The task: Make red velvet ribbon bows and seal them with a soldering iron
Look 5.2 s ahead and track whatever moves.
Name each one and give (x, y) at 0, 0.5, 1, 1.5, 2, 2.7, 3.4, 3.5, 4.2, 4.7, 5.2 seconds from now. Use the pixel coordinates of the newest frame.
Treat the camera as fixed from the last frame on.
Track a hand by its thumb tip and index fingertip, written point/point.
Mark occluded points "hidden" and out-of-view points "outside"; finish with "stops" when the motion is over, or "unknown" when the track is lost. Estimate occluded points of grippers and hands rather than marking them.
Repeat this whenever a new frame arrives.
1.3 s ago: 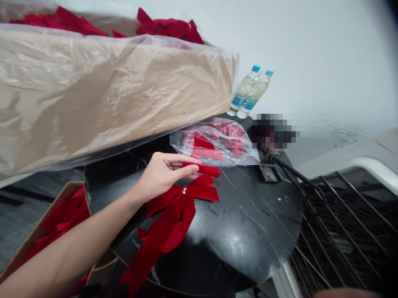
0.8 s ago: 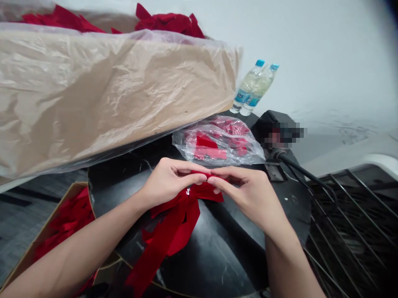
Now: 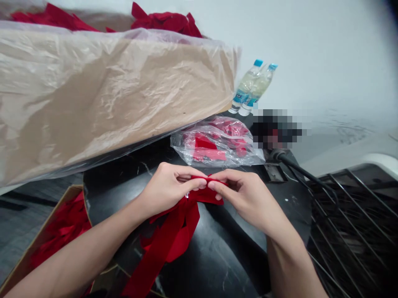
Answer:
red velvet ribbon bow: (187, 202) (187, 202) (187, 202) (186, 203) (182, 227) (209, 240) (217, 237) (219, 232) (219, 227) (221, 232) (230, 241)
short red velvet strip: (207, 181) (207, 188) (211, 207) (207, 227) (215, 251) (251, 264) (221, 239) (222, 236) (216, 226) (218, 230) (228, 240)
left hand: (207, 181)/(211, 177) (203, 187)/(210, 190) (206, 208)/(211, 215) (187, 206)/(184, 196) (188, 250)/(180, 225) (213, 230)/(214, 226) (229, 237)/(208, 228) (227, 233)/(213, 224) (217, 229)/(210, 223) (218, 228)/(214, 223) (226, 236)/(223, 231)
right hand: (209, 184)/(203, 181) (213, 192)/(208, 195) (213, 214)/(211, 220) (202, 230)/(200, 235) (218, 262)/(216, 259) (260, 278)/(254, 267) (221, 251)/(219, 257) (220, 249)/(219, 255) (221, 241)/(214, 239) (226, 247)/(220, 248) (235, 253)/(235, 263)

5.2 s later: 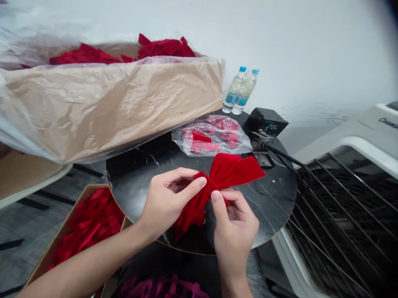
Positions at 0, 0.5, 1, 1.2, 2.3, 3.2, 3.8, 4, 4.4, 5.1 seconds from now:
red velvet ribbon bow: (209, 185) (212, 187) (214, 189) (215, 191) (197, 220) (194, 188) (194, 205) (196, 207) (198, 207) (199, 207)
short red velvet strip: (208, 185) (213, 188) (217, 193) (223, 196) hidden (204, 188) (204, 209) (205, 212) (203, 216) (208, 221)
left hand: (206, 180)/(205, 179) (211, 181)/(209, 179) (215, 185)/(214, 187) (218, 199)/(219, 188) (203, 216)/(200, 212) (195, 184)/(192, 180) (202, 200)/(192, 197) (202, 201)/(191, 201) (208, 205)/(194, 203) (203, 200)/(193, 194)
right hand: (213, 192)/(213, 199) (217, 195)/(218, 204) (218, 199)/(222, 206) (218, 199)/(221, 203) (225, 240)/(213, 240) (213, 252)/(207, 248) (206, 203)/(206, 196) (205, 201)/(207, 196) (201, 213)/(202, 220) (231, 224)/(212, 217)

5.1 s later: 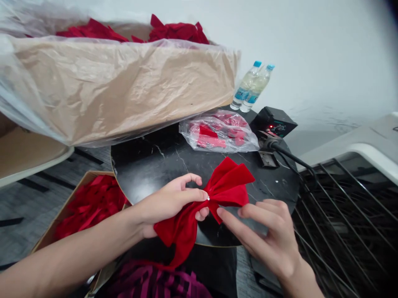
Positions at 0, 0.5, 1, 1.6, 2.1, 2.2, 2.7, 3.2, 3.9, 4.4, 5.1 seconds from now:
red velvet ribbon bow: (208, 199) (215, 209) (214, 214) (220, 208) (214, 196) (214, 195) (215, 195) (212, 193) (210, 196) stops
short red velvet strip: (215, 213) (217, 213) (221, 220) hidden hidden hidden (210, 186) (209, 184) (205, 186) stops
left hand: (212, 192)/(201, 186) (226, 212)/(208, 191) (219, 222)/(222, 200) (226, 207)/(217, 192) (216, 199)/(213, 176) (215, 201)/(214, 176) (222, 203)/(215, 178) (220, 198)/(206, 165) (220, 207)/(215, 190) (221, 205)/(215, 199) (223, 210)/(213, 195)
right hand: (237, 217)/(220, 210) (235, 224)/(219, 214) (229, 214)/(220, 216) (241, 208)/(234, 198) (225, 198)/(218, 207) (225, 198)/(218, 206) (225, 200)/(220, 200) (220, 203)/(218, 200) (214, 203)/(213, 205) (216, 204)/(216, 207) (217, 205)/(217, 208)

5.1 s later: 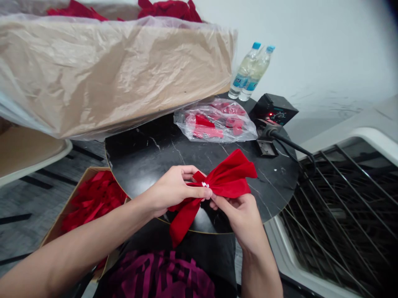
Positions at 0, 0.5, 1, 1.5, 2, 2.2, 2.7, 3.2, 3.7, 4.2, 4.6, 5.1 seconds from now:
red velvet ribbon bow: (206, 185) (209, 184) (210, 184) (210, 182) (210, 179) (211, 181) (213, 192) (206, 190) (209, 186) (215, 185) (213, 191) (210, 187)
short red velvet strip: (200, 177) (202, 174) (204, 176) (205, 175) (208, 177) (207, 178) (206, 182) (205, 186) hidden hidden hidden (214, 193)
left hand: (217, 197)/(208, 183) (214, 180)/(211, 185) (214, 179)/(212, 179) (212, 180)/(209, 178) (207, 177)/(207, 182) (209, 178)/(212, 186) (213, 195)/(209, 183) (212, 186)/(209, 188) (214, 186)/(209, 184) (221, 192)/(218, 187) (216, 203)/(222, 192) (211, 188)/(209, 170)
right hand: (211, 193)/(211, 196) (214, 187)/(213, 194) (213, 187)/(214, 194) (210, 183)/(210, 183) (209, 181)/(209, 186) (210, 182)/(210, 187) (213, 192)/(213, 193) (209, 192)/(208, 195) (211, 192)/(211, 200) (215, 193)/(215, 200) (220, 199)/(211, 199) (215, 195)/(214, 196)

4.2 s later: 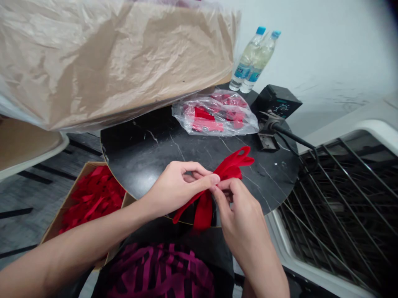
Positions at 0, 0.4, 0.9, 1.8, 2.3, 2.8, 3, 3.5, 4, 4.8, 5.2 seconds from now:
red velvet ribbon bow: (215, 179) (212, 185) (209, 181) (190, 157) (190, 157) (190, 157) (183, 163) (200, 170) (207, 184) (211, 186) (211, 188)
short red velvet strip: hidden hidden (213, 186) (219, 184) (212, 187) (202, 187) (207, 183) (207, 181) (200, 174) (204, 174) (206, 174)
left hand: (220, 186)/(218, 181) (216, 197)/(221, 186) (210, 182)/(209, 164) (221, 187)/(218, 181) (216, 186)/(212, 190) (200, 174)/(198, 181) (188, 164)/(183, 156) (201, 182)/(196, 162) (213, 198)/(209, 183) (216, 200)/(216, 185) (215, 204)/(211, 184)
right hand: (214, 186)/(215, 194) (219, 193)/(210, 193) (214, 189)/(213, 190) (229, 185)/(225, 182) (213, 184)/(208, 187) (207, 187)/(206, 192) (211, 183)/(212, 189) (210, 183)/(211, 188) (211, 184)/(213, 192) (215, 189)/(217, 190) (214, 193)/(222, 180)

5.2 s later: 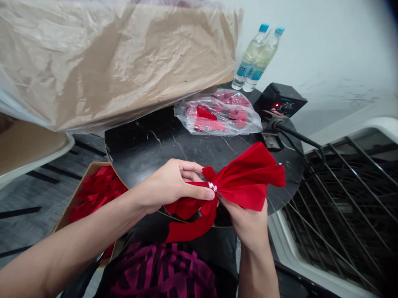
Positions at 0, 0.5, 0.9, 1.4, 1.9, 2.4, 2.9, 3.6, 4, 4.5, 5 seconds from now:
red velvet ribbon bow: (213, 187) (213, 190) (210, 184) (210, 183) (211, 186) (213, 184) (215, 184) (215, 185) (216, 185) (219, 181) (221, 181)
short red velvet strip: (209, 174) (206, 179) (205, 172) (204, 171) (204, 175) (205, 172) (206, 172) (206, 172) (209, 176) (213, 174) (220, 178)
left hand: (217, 203)/(213, 184) (218, 205)/(207, 186) (217, 197)/(211, 185) (217, 194)/(210, 184) (219, 199)/(210, 187) (216, 195)/(215, 168) (218, 195)/(212, 174) (219, 195)/(214, 170) (218, 198)/(211, 180) (218, 182)/(218, 171) (217, 184)/(222, 182)
right hand: (217, 192)/(225, 180) (216, 200)/(221, 192) (215, 190)/(216, 196) (215, 188)/(216, 197) (216, 187)/(214, 190) (218, 188)/(216, 190) (219, 188)/(215, 188) (220, 189)/(215, 189) (220, 185)/(218, 186) (220, 181)/(217, 182) (220, 185)/(218, 193)

